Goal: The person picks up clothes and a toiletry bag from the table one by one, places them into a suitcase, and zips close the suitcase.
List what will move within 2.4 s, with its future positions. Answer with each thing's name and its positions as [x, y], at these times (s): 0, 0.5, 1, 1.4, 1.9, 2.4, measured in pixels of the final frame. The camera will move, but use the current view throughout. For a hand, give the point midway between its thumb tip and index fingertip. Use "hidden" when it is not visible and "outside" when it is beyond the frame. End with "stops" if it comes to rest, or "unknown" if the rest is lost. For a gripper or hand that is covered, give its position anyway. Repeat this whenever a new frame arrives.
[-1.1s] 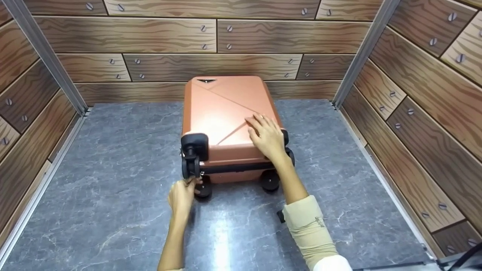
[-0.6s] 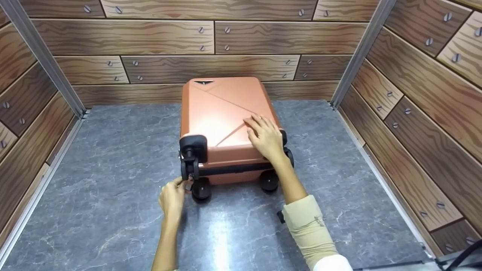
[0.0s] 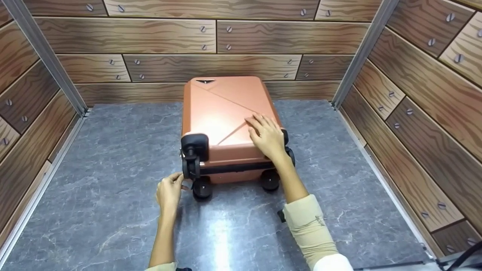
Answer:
metal suitcase zipper pull: [183, 174] [181, 167] [181, 163] [181, 162] [179, 160] [181, 153]
left hand: [194, 175] [189, 168] [189, 166] [189, 165] [188, 163] [188, 156]

